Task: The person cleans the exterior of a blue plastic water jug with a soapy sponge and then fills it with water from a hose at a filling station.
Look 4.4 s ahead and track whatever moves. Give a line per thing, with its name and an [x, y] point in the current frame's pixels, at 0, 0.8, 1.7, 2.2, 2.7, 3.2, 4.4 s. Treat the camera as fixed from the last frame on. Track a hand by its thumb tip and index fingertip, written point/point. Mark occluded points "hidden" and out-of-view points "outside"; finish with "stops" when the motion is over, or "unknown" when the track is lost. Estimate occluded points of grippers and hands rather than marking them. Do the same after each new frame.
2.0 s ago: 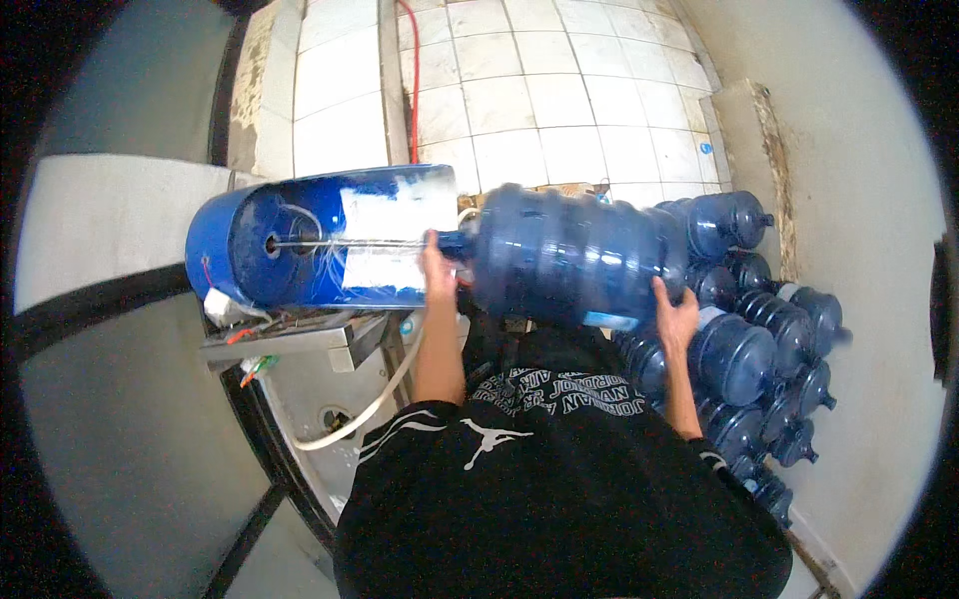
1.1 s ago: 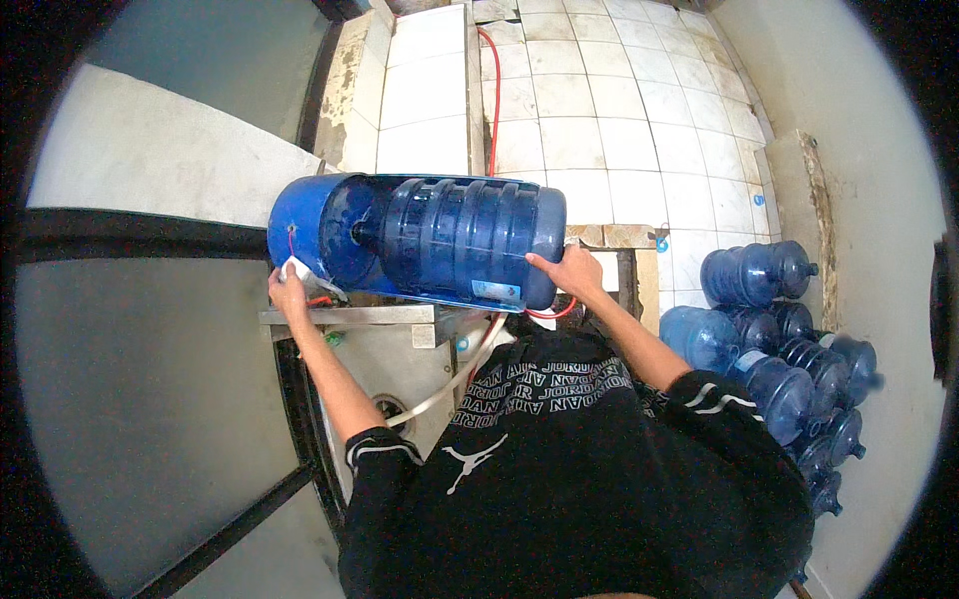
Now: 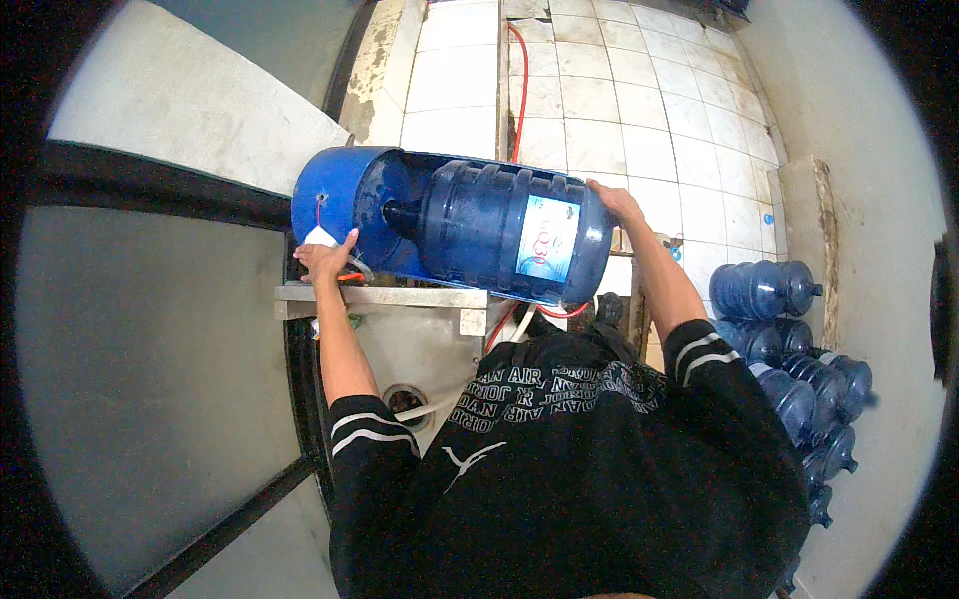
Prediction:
right hand: [585, 182]/[602, 204] [586, 185]/[598, 208] [567, 293]/[602, 277] [578, 201]/[598, 221] [561, 295]/[602, 263] [582, 207]/[598, 227] [576, 256]/[611, 242]

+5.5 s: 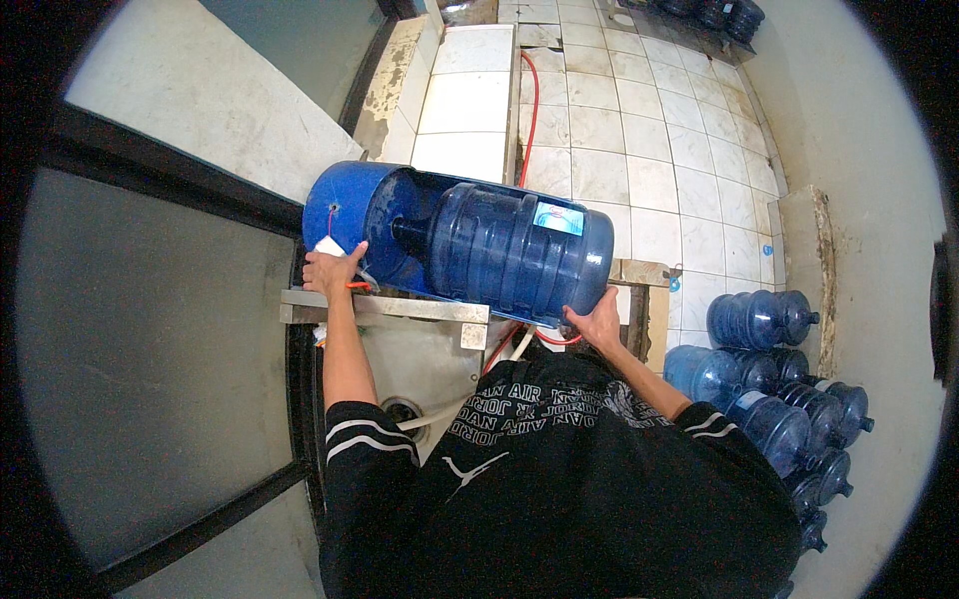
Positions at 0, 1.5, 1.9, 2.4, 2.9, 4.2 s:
blue plastic water jug: [514, 253] [743, 294] [831, 280] [825, 254] [769, 286] [357, 396]
left hand: [365, 248]/[311, 262] [659, 260]/[673, 265] [748, 263]/[761, 266] [732, 251]/[745, 244] [582, 315]/[596, 280] [391, 408]/[397, 384]
right hand: [567, 309]/[604, 292] [799, 345]/[827, 311] [872, 353]/[901, 309] [877, 341]/[905, 296] unknown

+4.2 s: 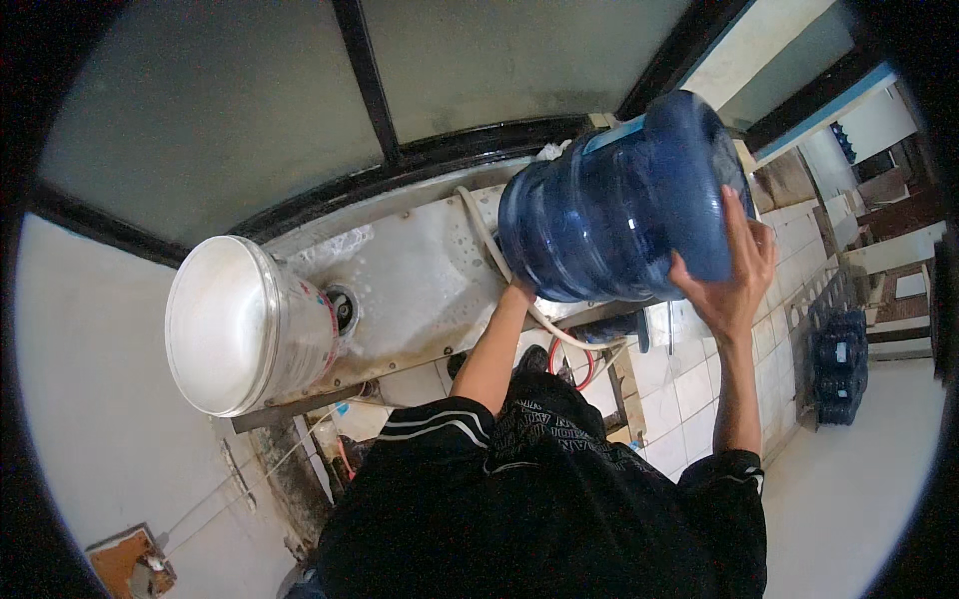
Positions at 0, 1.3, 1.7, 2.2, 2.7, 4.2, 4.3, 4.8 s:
blue plastic water jug: [622, 207] [567, 197] [559, 200] [549, 198] [549, 198] [537, 199] [544, 197] [545, 201]
left hand: [521, 239]/[540, 239] [436, 240]/[402, 233] [555, 240]/[461, 238] [487, 210]/[421, 190] [487, 209]/[437, 168] [467, 212]/[402, 189] [485, 235]/[406, 237] [467, 243]/[400, 246]
right hand: [686, 258]/[723, 187] [605, 260]/[618, 197] [645, 168]/[646, 181] [654, 179]/[645, 193] stops

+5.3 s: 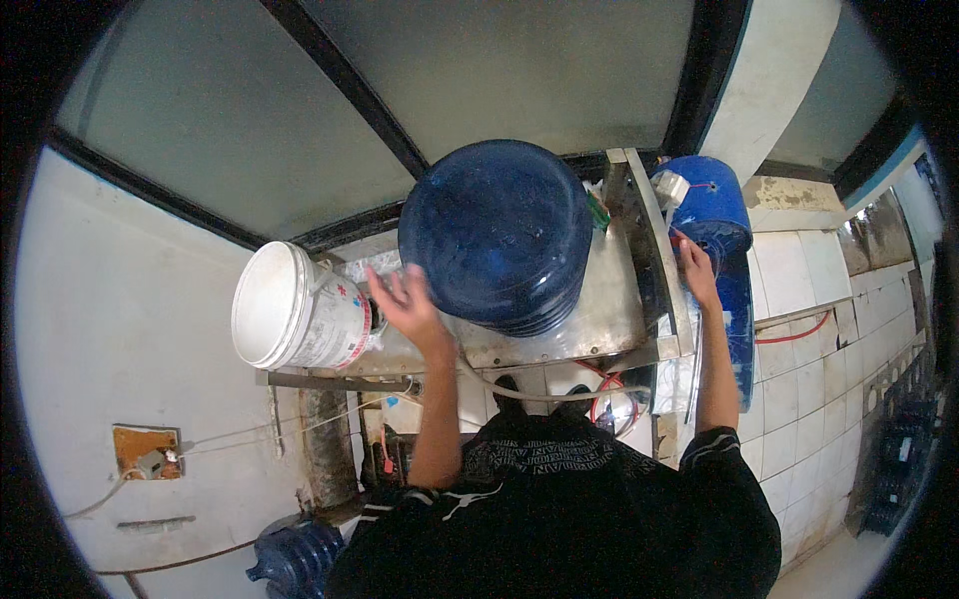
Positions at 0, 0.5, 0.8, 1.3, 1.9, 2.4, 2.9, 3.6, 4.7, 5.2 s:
cream water hose: [517, 395] [517, 395] [476, 362] [450, 286] [810, 115] hidden [889, 154] [903, 320] [856, 217] [870, 288]
left hand: [424, 270]/[381, 262] [432, 279]/[402, 252] [451, 309]/[437, 315] [427, 318]/[443, 330] [407, 187]/[425, 184] [517, 110]/[518, 131] [490, 243]/[491, 196] [426, 205]/[411, 185] [449, 251]/[413, 229] [442, 246]/[407, 225]
right hand: [683, 239]/[675, 233] [681, 218]/[681, 219] [643, 309]/[648, 298] [462, 373]/[476, 358] [673, 572]/[674, 537] [782, 590]/[765, 566] outside/[729, 583] outside [736, 569]/[720, 541] [745, 596]/[733, 570]

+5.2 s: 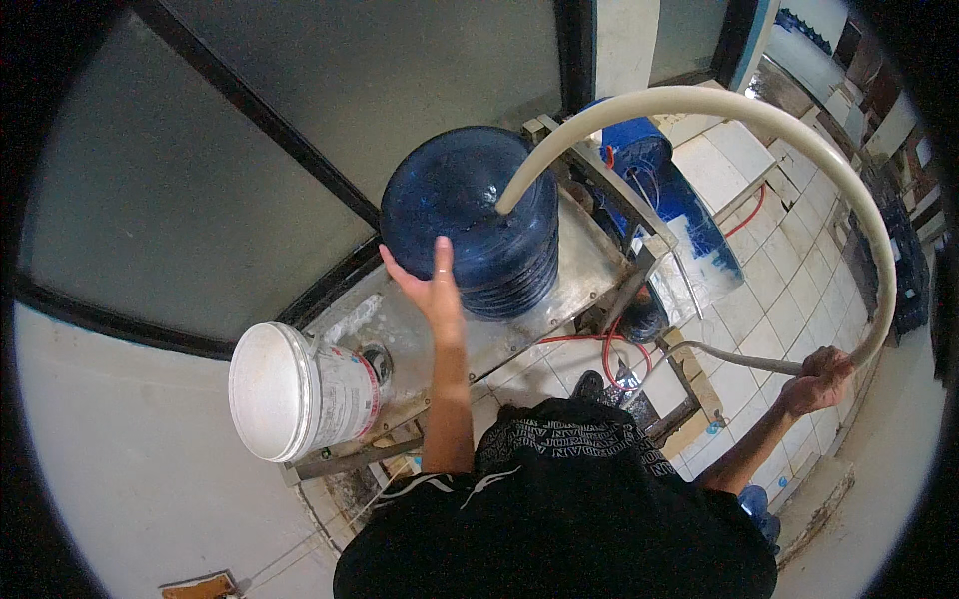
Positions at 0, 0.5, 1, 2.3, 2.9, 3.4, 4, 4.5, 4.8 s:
cream water hose: [779, 123] [778, 88] [697, 104] [763, 86] [661, 104] [711, 82] [740, 101] [662, 158] [715, 121]
left hand: [430, 241]/[385, 243] [446, 251]/[391, 248] [474, 248]/[409, 246] [399, 221]/[378, 207] [382, 224]/[368, 211] [379, 237]/[360, 232] [417, 251]/[379, 253] [413, 258]/[387, 248] [512, 247]/[478, 228]
right hand: [852, 366]/[826, 362] [840, 351]/[817, 345] [823, 334]/[795, 336] [810, 308]/[785, 316] [767, 294]/[739, 302] [803, 291]/[779, 304] [809, 329]/[782, 333] [783, 350]/[757, 349] [809, 366]/[787, 360]

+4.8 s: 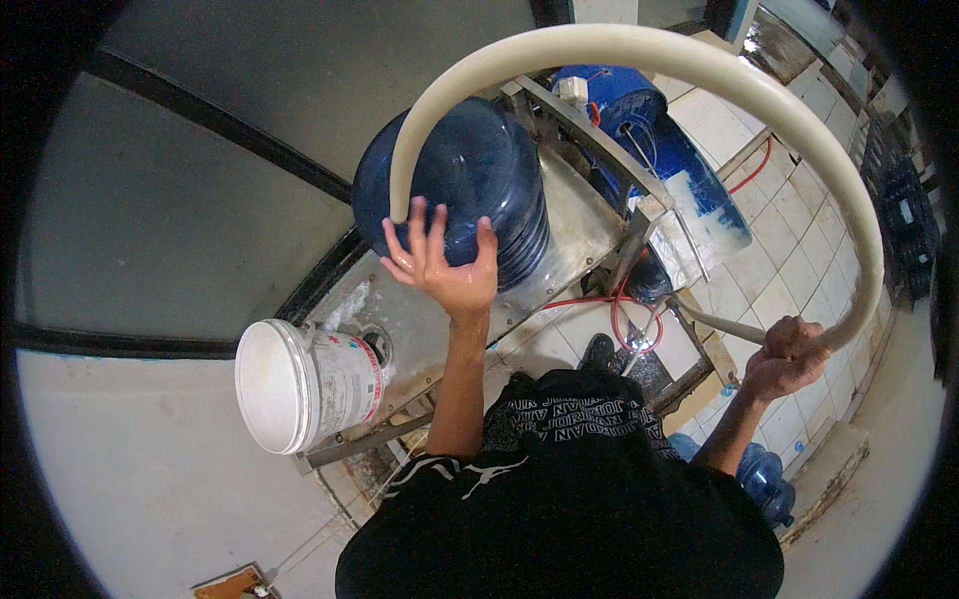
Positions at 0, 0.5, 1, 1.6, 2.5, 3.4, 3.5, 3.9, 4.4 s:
cream water hose: [704, 66] [744, 100] [746, 102] [740, 89] [824, 122] [717, 118] [751, 133] [852, 224] [822, 319]
left hand: [485, 224]/[446, 207] [487, 218]/[457, 208] [443, 221]/[434, 218] [449, 234]/[422, 219] [361, 235]/[362, 216] [533, 293]/[544, 303] [547, 280]/[554, 291] [587, 239]/[595, 234] [600, 289]/[575, 277]
right hand: [821, 353]/[797, 342] [837, 367]/[814, 354] [839, 370]/[813, 356] [838, 360]/[811, 343] [843, 380]/[818, 372] [770, 287]/[748, 299] [796, 324]/[771, 331] [826, 483]/[799, 484] [790, 535]/[767, 527]

